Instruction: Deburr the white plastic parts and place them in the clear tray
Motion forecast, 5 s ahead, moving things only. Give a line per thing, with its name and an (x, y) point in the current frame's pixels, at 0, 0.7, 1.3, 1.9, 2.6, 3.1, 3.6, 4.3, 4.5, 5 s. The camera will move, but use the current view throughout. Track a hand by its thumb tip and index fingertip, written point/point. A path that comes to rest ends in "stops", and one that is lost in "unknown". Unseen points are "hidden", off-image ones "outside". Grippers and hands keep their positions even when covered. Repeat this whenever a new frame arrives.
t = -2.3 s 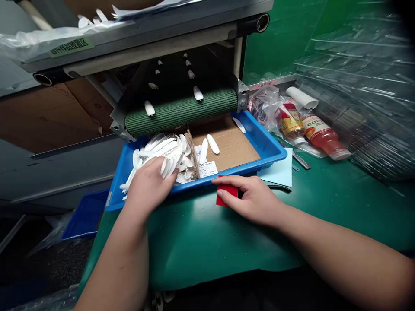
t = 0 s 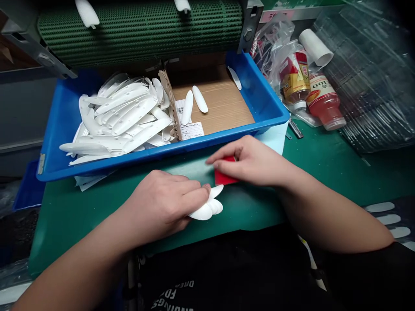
red square scraper: (225, 172) (216, 170) (213, 179) (233, 170) (234, 159) (233, 161) (232, 164) (217, 174) (217, 175) (228, 159)
stack of white plastic parts: (207, 206) (140, 148) (127, 117) (186, 185) (195, 222) (210, 220) (202, 204) (115, 111) (109, 108) (182, 169)
left hand: (200, 200)/(204, 208) (155, 148)/(156, 138) (141, 124)/(117, 136) (204, 184)/(205, 183) (204, 206)/(222, 195) (206, 201)/(218, 206) (201, 201)/(211, 194) (127, 120)/(112, 123) (123, 117)/(105, 123) (204, 177)/(193, 175)
right hand: (217, 164)/(208, 163) (208, 163)/(199, 160) (204, 174)/(193, 169) (219, 141)/(203, 144) (216, 148)/(206, 152) (224, 162)/(215, 160) (224, 159)/(216, 159) (208, 167)/(200, 168) (208, 168)/(199, 169) (211, 147)/(209, 154)

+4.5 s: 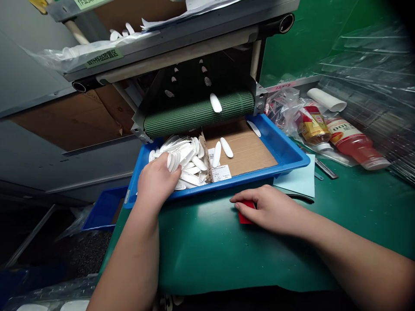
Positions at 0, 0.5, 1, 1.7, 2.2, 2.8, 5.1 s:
red square scraper: (246, 213) (253, 200) (256, 204) (257, 193) (255, 200) (264, 205) hidden
stack of white plastic parts: (173, 161) (217, 205) (221, 212) (226, 236) (230, 241) (237, 247) hidden
left hand: (179, 166)/(169, 170) (235, 213)/(225, 210) (236, 218)/(230, 224) (233, 232)/(243, 234) (236, 240)/(248, 236) (236, 242)/(244, 242) unknown
right hand: (237, 205)/(230, 205) (239, 190)/(238, 194) (241, 198)/(247, 201) (244, 184)/(237, 187) (243, 195)/(239, 197) (251, 199)/(242, 199) unknown

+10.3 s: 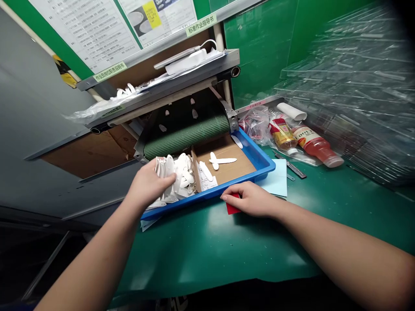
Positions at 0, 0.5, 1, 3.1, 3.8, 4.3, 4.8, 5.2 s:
red square scraper: (233, 205) (232, 204) (232, 217) (245, 208) (237, 204) (237, 201) (234, 205) (231, 209)
stack of white plastic parts: (165, 169) (204, 204) (211, 209) (218, 232) (155, 165) (161, 162) (206, 207) (209, 211)
left hand: (175, 175)/(169, 172) (215, 200)/(210, 196) (221, 210)/(219, 205) (215, 226)/(224, 220) (168, 169)/(160, 165) (163, 172)/(162, 165) (221, 210)/(215, 203) (222, 214)/(216, 208)
right hand: (223, 198)/(222, 201) (223, 198)/(230, 206) (220, 209)/(229, 217) (237, 207)/(232, 207) (230, 199)/(224, 200) (232, 196)/(226, 197) (222, 196)/(231, 203) (220, 200)/(231, 208)

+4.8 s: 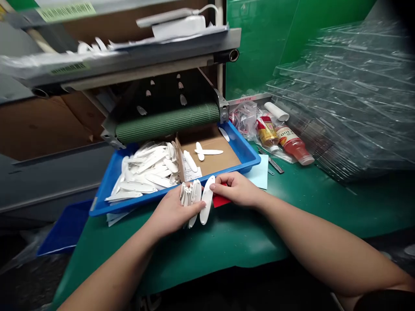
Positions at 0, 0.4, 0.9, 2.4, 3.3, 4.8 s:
red square scraper: (220, 197) (217, 201) (216, 209) (225, 208) (220, 198) (205, 186)
stack of white plastic parts: (191, 199) (193, 204) (198, 209) (202, 231) (188, 206) (185, 214)
left hand: (206, 202)/(200, 195) (207, 206)/(200, 200) (207, 209)/(202, 208) (197, 222)/(207, 222) (195, 208)/(195, 205) (185, 192)/(198, 192)
right hand: (209, 187)/(218, 195) (207, 191)/(216, 200) (203, 203)/(214, 209) (208, 196)/(204, 197) (207, 189)/(209, 191) (203, 198)/(198, 196)

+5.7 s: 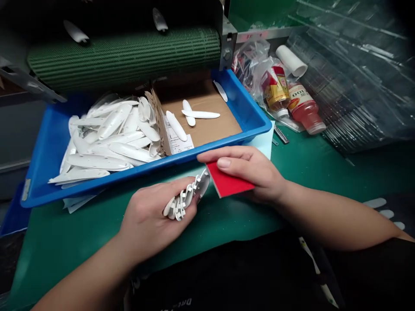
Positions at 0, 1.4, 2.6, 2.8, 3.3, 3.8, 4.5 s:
red square scraper: (229, 180) (229, 194) (141, 140) (153, 146) (186, 162) (222, 179) (227, 151)
stack of white plastic parts: (185, 199) (200, 221) (178, 204) (178, 204) (176, 197) (177, 201) (168, 194)
single white plastic part: hidden hidden hidden hidden (113, 124) (199, 195) (201, 161)
left hand: (195, 200)/(200, 186) (194, 209)/(207, 205) (189, 199)/(188, 181) (188, 197)/(187, 168) (187, 186)/(189, 174) (192, 183)/(198, 176) (183, 181)/(185, 166)
right hand: (213, 162)/(197, 158) (213, 180)/(205, 179) (131, 153)/(147, 143) (149, 153)/(143, 143) (123, 116)/(126, 105) (206, 176)/(220, 175) (218, 137)/(223, 146)

